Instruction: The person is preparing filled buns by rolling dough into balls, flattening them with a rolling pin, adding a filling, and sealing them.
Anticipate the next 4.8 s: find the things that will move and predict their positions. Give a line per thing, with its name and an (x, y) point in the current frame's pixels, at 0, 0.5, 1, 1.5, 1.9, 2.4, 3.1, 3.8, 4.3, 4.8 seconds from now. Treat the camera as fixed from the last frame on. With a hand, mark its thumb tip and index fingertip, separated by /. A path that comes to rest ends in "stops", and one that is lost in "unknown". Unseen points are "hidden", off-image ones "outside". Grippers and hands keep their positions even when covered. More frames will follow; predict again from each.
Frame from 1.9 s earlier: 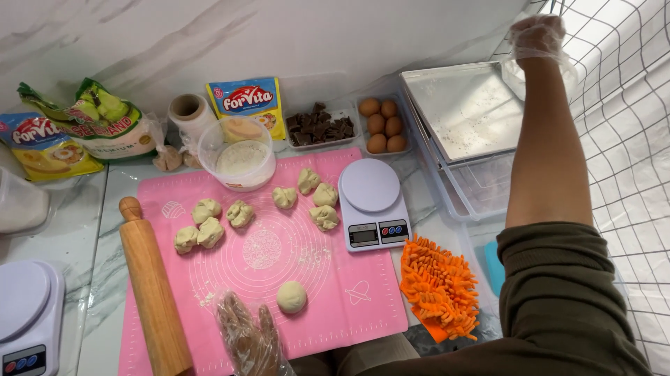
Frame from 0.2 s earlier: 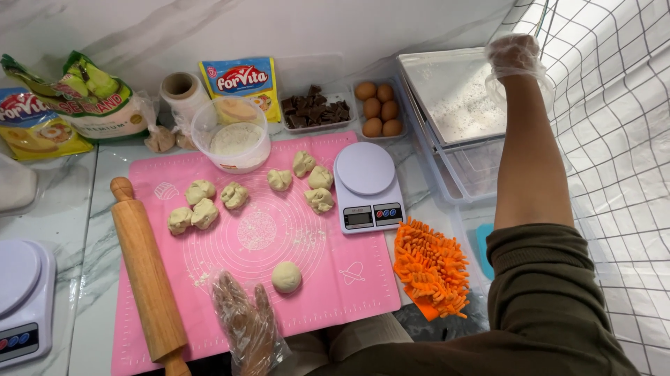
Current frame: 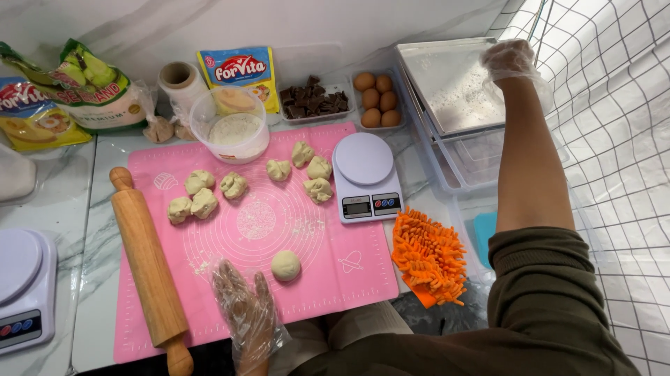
smooth round dough ball: (286, 265) (286, 265) (286, 265) (285, 264) (285, 272) (346, 214) (459, 106) (460, 116) (456, 116) (452, 115)
left hand: (257, 275)/(221, 263) (258, 278)/(220, 268) (250, 282)/(221, 271) (247, 286)/(221, 272) stops
right hand: (502, 64)/(509, 65) (502, 75)/(490, 74) (335, 190)/(338, 186) (281, 284)/(290, 256) (279, 297)/(277, 261) (283, 278)/(277, 264) (445, 113)/(454, 95) (480, 98)/(472, 102) (458, 92)/(475, 102) (463, 103)/(468, 98)

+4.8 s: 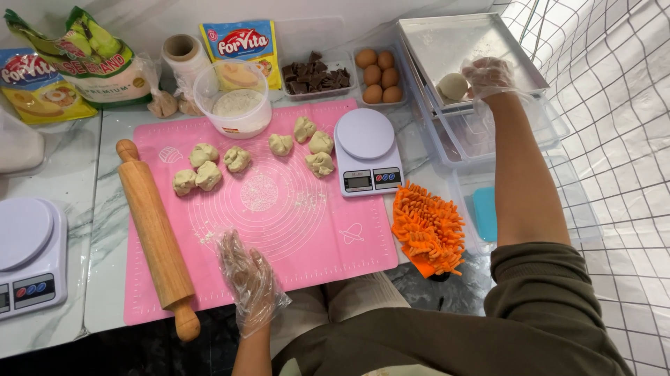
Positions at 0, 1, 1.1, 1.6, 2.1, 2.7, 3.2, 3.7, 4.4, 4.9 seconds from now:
small dough piece: (320, 164) (320, 164) (320, 164) (320, 164) (315, 166) (306, 182) (307, 177) (306, 198) (295, 206) (286, 212)
left hand: (249, 252)/(230, 233) (249, 253)/(233, 233) (248, 253)/(233, 233) (245, 254)/(228, 235) (241, 251)/(220, 236) (250, 255)/(237, 236) (247, 254)/(237, 235) (237, 257)/(225, 232) (248, 253)/(234, 237) (249, 253)/(238, 239)
right hand: (464, 75)/(469, 70) (472, 73)/(473, 68) (472, 75)/(471, 74) (407, 85)/(416, 91) (317, 169)/(321, 164) (313, 187)/(309, 177) (313, 189)/(307, 177) (304, 208)/(307, 204) (287, 227)/(282, 214) (279, 210)/(284, 210)

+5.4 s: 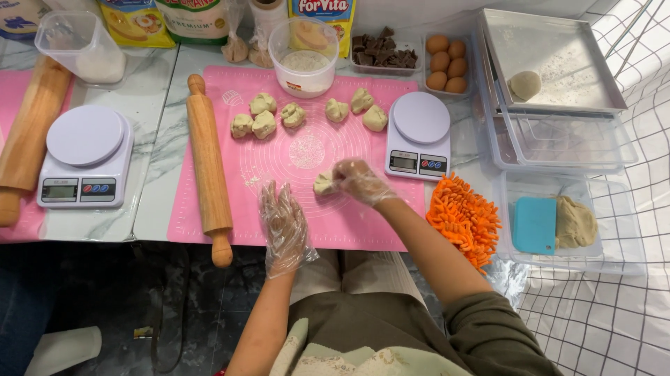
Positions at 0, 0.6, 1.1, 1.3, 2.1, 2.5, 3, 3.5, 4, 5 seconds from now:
left hand: (294, 202)/(288, 186) (282, 202)/(258, 185) (280, 204)/(260, 185) (280, 205)/(260, 186) (280, 204)/(268, 184) (278, 204)/(268, 184) (282, 206)/(271, 186) (282, 203)/(275, 186) (281, 205)/(276, 188) (283, 207)/(279, 190)
right hand: (333, 181)/(331, 183) (308, 195)/(314, 182) (308, 197)/(311, 192) (315, 182)/(320, 161) (319, 177)/(318, 182) (319, 170)/(311, 159) (334, 213)/(335, 206) (334, 188)/(333, 178) (337, 192)/(330, 187) (317, 192)/(328, 190)

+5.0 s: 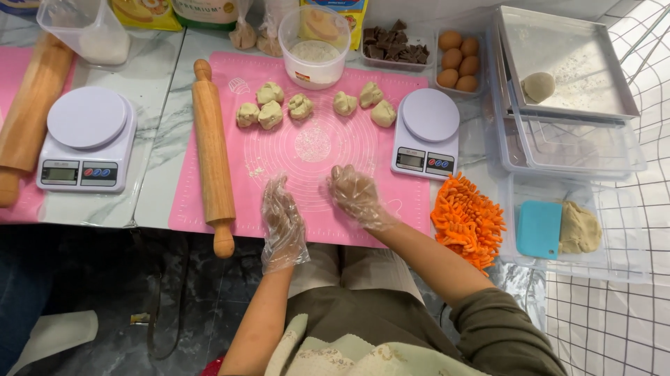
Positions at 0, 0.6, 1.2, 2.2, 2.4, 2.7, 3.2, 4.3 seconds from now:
small dough piece: hidden (316, 176) hidden (325, 177) (327, 179) (330, 182) (334, 187) (323, 182)
left hand: (287, 198)/(285, 181) (285, 157)/(308, 153) (296, 159)/(321, 168) (294, 160)/(327, 164) (298, 164)/(340, 160) (306, 173)/(349, 172) (334, 168)/(336, 172) (318, 164)/(325, 170)
right hand: (321, 184)/(332, 183) (313, 181)/(308, 159) (325, 185)/(319, 171) (349, 167)/(339, 154) (324, 181)/(322, 162) (331, 171)/(342, 183) (352, 155)/(343, 146) (334, 157)/(330, 143)

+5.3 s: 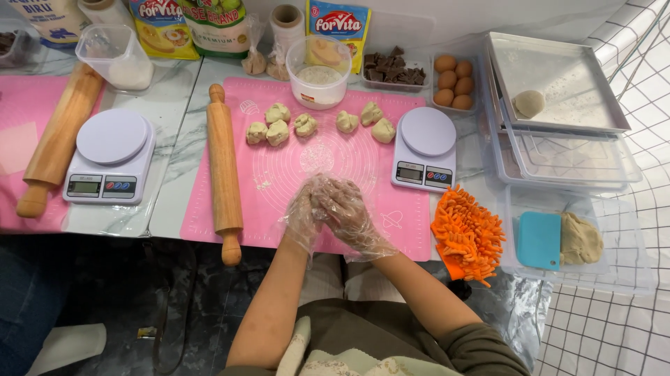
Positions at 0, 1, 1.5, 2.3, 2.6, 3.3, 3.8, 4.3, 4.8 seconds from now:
wooden rolling pin: (224, 169) (224, 169) (224, 169) (218, 170) (227, 157) (321, 183) (317, 197) (317, 186) (316, 178)
left hand: (307, 180)/(315, 183) (307, 185)/(323, 190) (278, 174)/(270, 161) (237, 178)/(205, 168) (246, 184)/(215, 164) (318, 201)/(312, 155) (306, 184)/(293, 165) (304, 167)/(287, 143) (302, 160)/(283, 138)
right hand: (318, 210)/(315, 195) (310, 212)/(314, 186) (310, 202)/(311, 188) (307, 193)/(315, 193) (300, 183)/(317, 175) (347, 208)/(362, 174) (337, 208)/(363, 195) (337, 174)/(354, 179) (380, 175)/(364, 176)

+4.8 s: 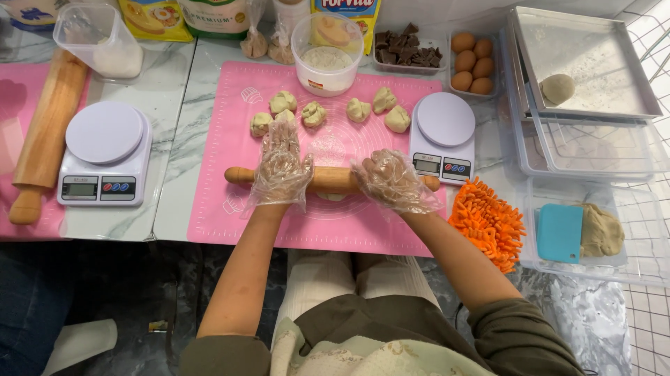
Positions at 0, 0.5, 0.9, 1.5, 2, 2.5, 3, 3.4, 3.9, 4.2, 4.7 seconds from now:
wooden rolling pin: (332, 180) (331, 197) (330, 207) (333, 187) (331, 181) (330, 180) (331, 179) (327, 190) (325, 211) (326, 193) (331, 179)
left hand: (314, 157)/(293, 133) (308, 182)/(293, 156) (307, 199)/(290, 172) (314, 169)/(288, 141) (308, 158)/(290, 131) (310, 156)/(289, 128) (307, 155)/(289, 125) (305, 172)/(289, 147) (303, 209)/(284, 185) (303, 166)/(274, 149) (315, 155)/(291, 126)
right hand: (406, 178)/(386, 178) (343, 202)/(365, 203) (348, 223)/(366, 197) (358, 210)/(370, 183) (351, 181)/(358, 158) (354, 179)/(353, 156) (350, 180)/(353, 161) (346, 201)/(352, 174) (342, 229)/(355, 196) (346, 199)/(357, 169) (352, 170)/(352, 143)

